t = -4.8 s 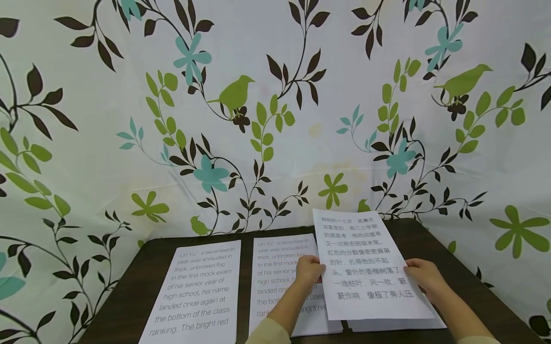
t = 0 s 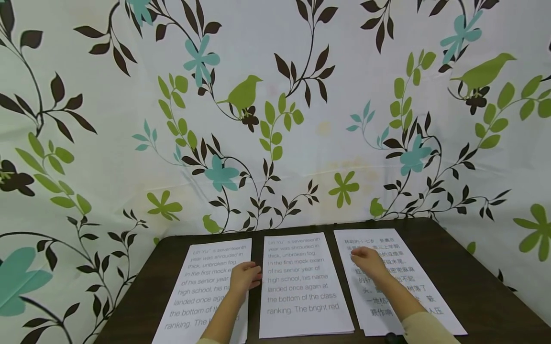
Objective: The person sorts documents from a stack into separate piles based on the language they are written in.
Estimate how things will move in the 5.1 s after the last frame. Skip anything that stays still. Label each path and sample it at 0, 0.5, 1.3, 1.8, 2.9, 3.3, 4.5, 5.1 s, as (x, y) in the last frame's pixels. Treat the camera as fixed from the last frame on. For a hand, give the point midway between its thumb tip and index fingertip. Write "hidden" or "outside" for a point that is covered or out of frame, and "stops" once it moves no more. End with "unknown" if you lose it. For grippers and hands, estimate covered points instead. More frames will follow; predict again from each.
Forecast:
white sheet with English text: (300, 281) (300, 281) (300, 281) (300, 281) (301, 282) (298, 278) (263, 268) (242, 270)
left hand: (253, 270) (248, 277) (253, 283) (255, 280) (264, 286) (260, 286) (220, 274) (196, 279)
right hand: (353, 259) (340, 265) (336, 276) (335, 274) (337, 283) (334, 282) (300, 269) (278, 270)

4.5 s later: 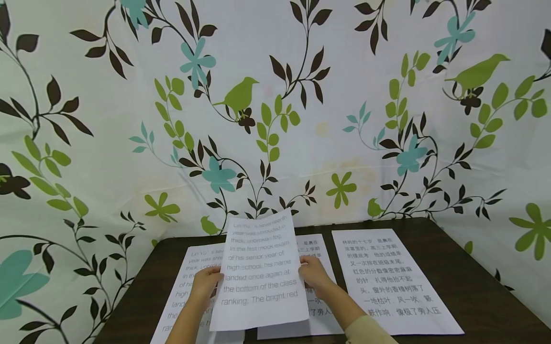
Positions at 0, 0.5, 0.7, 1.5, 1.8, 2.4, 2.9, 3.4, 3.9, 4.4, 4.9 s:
white sheet with English text: (260, 269) (239, 271) (231, 274) (213, 281) (210, 282) (209, 288) stops
left hand: (218, 276) (193, 280) (185, 282) (165, 291) (163, 293) (161, 298) (161, 292) (177, 279) (205, 268) (229, 264) (249, 266)
right hand: (297, 270) (275, 271) (267, 275) (249, 284) (244, 291) (241, 296) (236, 297) (248, 286) (268, 275) (292, 270) (313, 267)

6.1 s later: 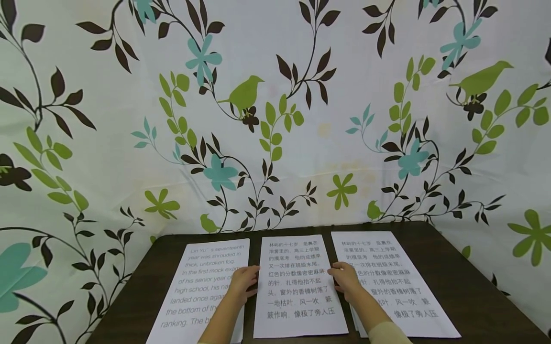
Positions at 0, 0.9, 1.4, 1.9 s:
left hand: (251, 272) (254, 289) (257, 290) unknown
right hand: (332, 272) (329, 288) (331, 289) unknown

